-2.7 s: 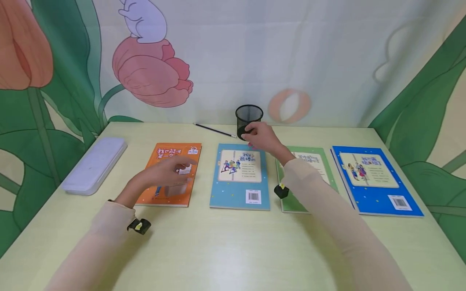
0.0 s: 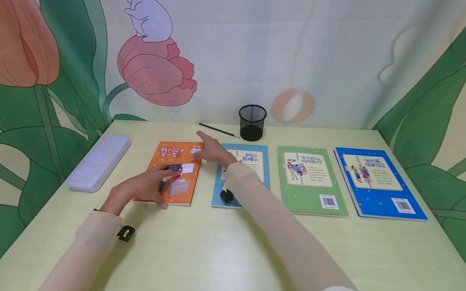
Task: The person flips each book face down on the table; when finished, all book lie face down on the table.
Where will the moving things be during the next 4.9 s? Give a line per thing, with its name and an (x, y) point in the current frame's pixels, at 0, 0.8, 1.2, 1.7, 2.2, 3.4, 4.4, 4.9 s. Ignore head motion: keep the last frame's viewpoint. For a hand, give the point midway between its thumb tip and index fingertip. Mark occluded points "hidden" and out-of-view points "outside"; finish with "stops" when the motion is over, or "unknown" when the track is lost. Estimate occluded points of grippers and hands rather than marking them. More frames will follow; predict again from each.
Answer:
orange book: (173, 172) (173, 172) (173, 172) (173, 172) (173, 172) (171, 171) (173, 168) (179, 160)
right hand: (198, 143) (196, 147) (194, 145) (193, 146) (193, 144) (197, 144) (198, 141) (202, 134)

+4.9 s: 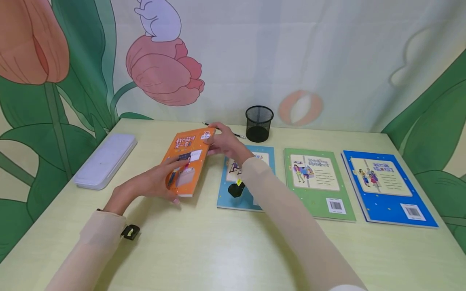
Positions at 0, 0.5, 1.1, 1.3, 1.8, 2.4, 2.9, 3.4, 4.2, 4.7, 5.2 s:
orange book: (185, 160) (190, 151) (195, 146) (195, 145) (193, 144) (194, 144) (194, 144) (194, 142) (190, 134) stops
left hand: (189, 178) (198, 171) (197, 166) (195, 164) (189, 155) (187, 150) (184, 147) (181, 143) (174, 135) (173, 131) (170, 129)
right hand: (208, 134) (211, 128) (214, 125) (215, 125) (214, 122) (216, 121) (215, 119) (221, 108) (229, 115) (224, 118) (224, 122)

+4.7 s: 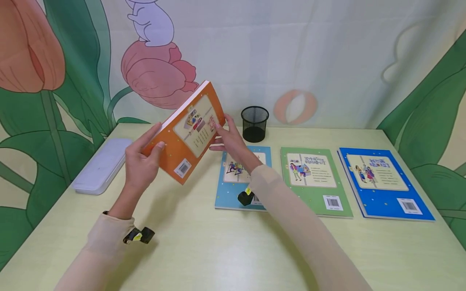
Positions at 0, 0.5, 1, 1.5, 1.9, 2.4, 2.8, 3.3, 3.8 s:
orange book: (186, 133) (186, 134) (187, 137) (188, 141) (189, 144) (192, 147) (192, 150) (191, 153) (187, 157)
left hand: (168, 133) (165, 132) (165, 133) (165, 136) (169, 139) (176, 146) (180, 154) (179, 160) (176, 163)
right hand: (220, 120) (220, 123) (221, 127) (222, 129) (223, 131) (225, 131) (223, 129) (222, 129) (218, 133)

